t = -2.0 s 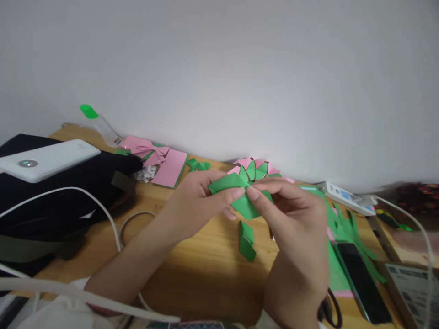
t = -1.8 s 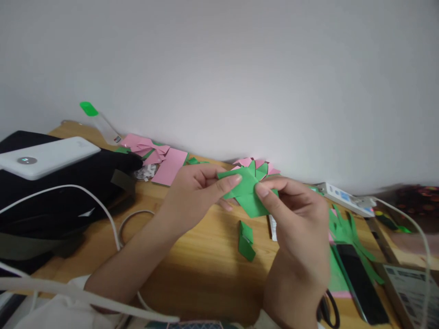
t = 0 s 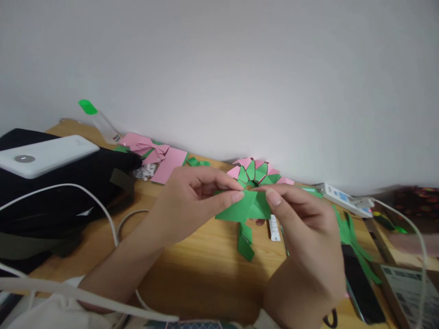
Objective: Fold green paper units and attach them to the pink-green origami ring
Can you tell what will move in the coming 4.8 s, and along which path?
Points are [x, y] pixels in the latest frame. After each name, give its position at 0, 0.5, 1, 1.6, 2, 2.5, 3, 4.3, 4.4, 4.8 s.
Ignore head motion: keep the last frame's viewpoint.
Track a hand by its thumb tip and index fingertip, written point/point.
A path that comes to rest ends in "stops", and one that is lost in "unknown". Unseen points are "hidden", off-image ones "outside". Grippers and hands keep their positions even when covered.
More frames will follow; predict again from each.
green folded paper unit: [248, 206] [243, 203] [238, 200] [248, 189] [256, 200] [261, 215] [245, 208] [242, 187] [244, 190] [244, 199]
left hand: [248, 194]/[248, 195] [248, 202]/[246, 189] [245, 202]/[244, 199] [242, 184]/[240, 189] [253, 197]/[260, 191] [264, 217]/[267, 207] [246, 205]/[268, 197] [244, 190]/[243, 197] [246, 192]/[245, 198] [245, 199]/[247, 208]
right hand: [265, 192]/[256, 191] [251, 187]/[250, 196] [244, 193]/[243, 199] [276, 177]/[261, 198] [264, 211]/[257, 203] [262, 226]/[261, 218] [252, 213]/[256, 228] [245, 196]/[252, 203] [247, 199]/[254, 207] [253, 201]/[257, 202]

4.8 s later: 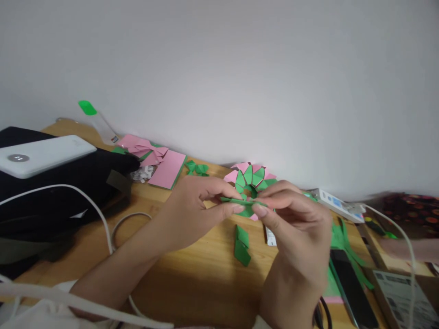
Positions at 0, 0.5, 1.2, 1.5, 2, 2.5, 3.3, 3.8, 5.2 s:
green folded paper unit: [243, 203] [253, 182] [247, 179] [248, 184] [246, 197] [247, 207] [254, 201] [252, 201] [258, 224]
left hand: [244, 203]/[246, 211] [237, 188]/[240, 169] [249, 204]/[265, 177] [243, 200]/[254, 181] [239, 195]/[243, 203] [238, 200]/[231, 223] [249, 208]/[238, 229] [250, 207]/[246, 227] [254, 208]/[231, 240]
right hand: [252, 205]/[256, 206] [260, 192]/[260, 197] [254, 199]/[248, 187] [254, 200]/[246, 188] [251, 205]/[248, 199] [244, 211]/[250, 216] [256, 201]/[263, 213] [254, 202]/[258, 217] [258, 218]/[258, 249]

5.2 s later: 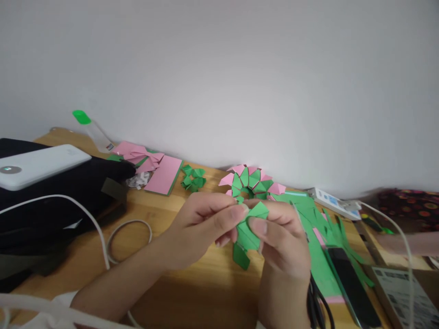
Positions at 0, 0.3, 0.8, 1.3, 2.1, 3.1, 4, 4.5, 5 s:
green folded paper unit: [250, 226] [247, 221] [244, 224] [238, 196] [246, 207] [249, 214] [245, 209] [244, 210] [242, 203]
left hand: [246, 211]/[225, 243] [244, 215]/[227, 245] [242, 215]/[218, 240] [237, 198]/[230, 222] [243, 214]/[226, 236] [245, 217]/[230, 242] [242, 213]/[230, 237] [242, 217]/[228, 241] [238, 207]/[227, 229]
right hand: [250, 220]/[251, 252] [253, 215]/[248, 238] [249, 215]/[258, 243] [248, 194]/[250, 225] [257, 196]/[241, 199] [265, 204]/[259, 209] [261, 208]/[256, 211] [253, 215]/[258, 220] [260, 193]/[250, 207]

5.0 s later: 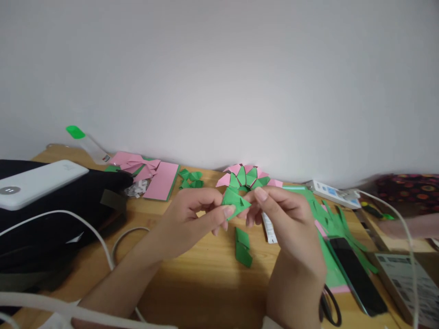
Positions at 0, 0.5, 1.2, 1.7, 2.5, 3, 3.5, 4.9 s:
green folded paper unit: [235, 203] [234, 205] [233, 223] [231, 223] [230, 224] [230, 225] [228, 227] [241, 262]
left hand: [231, 207]/[222, 230] [232, 208]/[224, 230] [232, 221]/[246, 214] [232, 220]/[241, 215] [231, 220]/[241, 220] [233, 217]/[236, 223] [230, 213]/[230, 225] [252, 240]/[252, 256]
right hand: [250, 192]/[242, 207] [243, 205]/[243, 223] [244, 222]/[248, 240] [246, 231]/[241, 239] [247, 230]/[244, 238] [244, 227]/[243, 235] [241, 228]/[241, 238] [260, 253]/[256, 272]

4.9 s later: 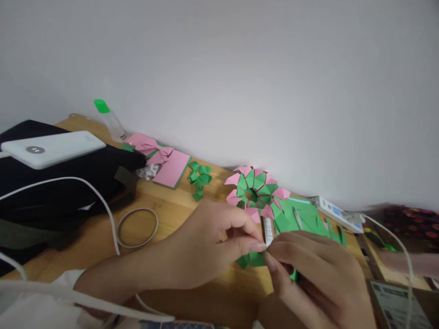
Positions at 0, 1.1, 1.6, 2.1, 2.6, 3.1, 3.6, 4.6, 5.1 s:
green folded paper unit: [257, 258] [198, 196] [202, 201] [202, 201] hidden hidden hidden hidden hidden
green folded paper unit: [244, 260] [244, 260] [244, 260] [254, 252] [280, 229] [256, 205] [240, 200] [242, 199] [240, 203]
left hand: [263, 241]/[261, 256] [197, 195]/[181, 200] [208, 226]/[203, 228] unknown
right hand: [271, 254]/[265, 271] [338, 234]/[330, 248] unknown

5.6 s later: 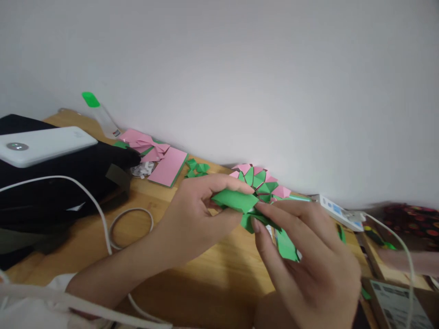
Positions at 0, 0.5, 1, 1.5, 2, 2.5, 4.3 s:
green folded paper unit: [242, 207] [241, 206] [241, 206] [241, 206] [241, 207] [241, 207] [244, 218]
left hand: [242, 206]/[255, 197] [238, 205]/[254, 193] [240, 206]/[255, 193] [239, 206]/[254, 194] [239, 207]/[255, 196] [240, 208]/[257, 197] [247, 215]/[265, 204]
right hand: [260, 222]/[256, 210] [261, 221]/[257, 217] [262, 219]/[258, 214] [266, 220]/[260, 216] [263, 218]/[256, 217] [263, 217]/[259, 224] unknown

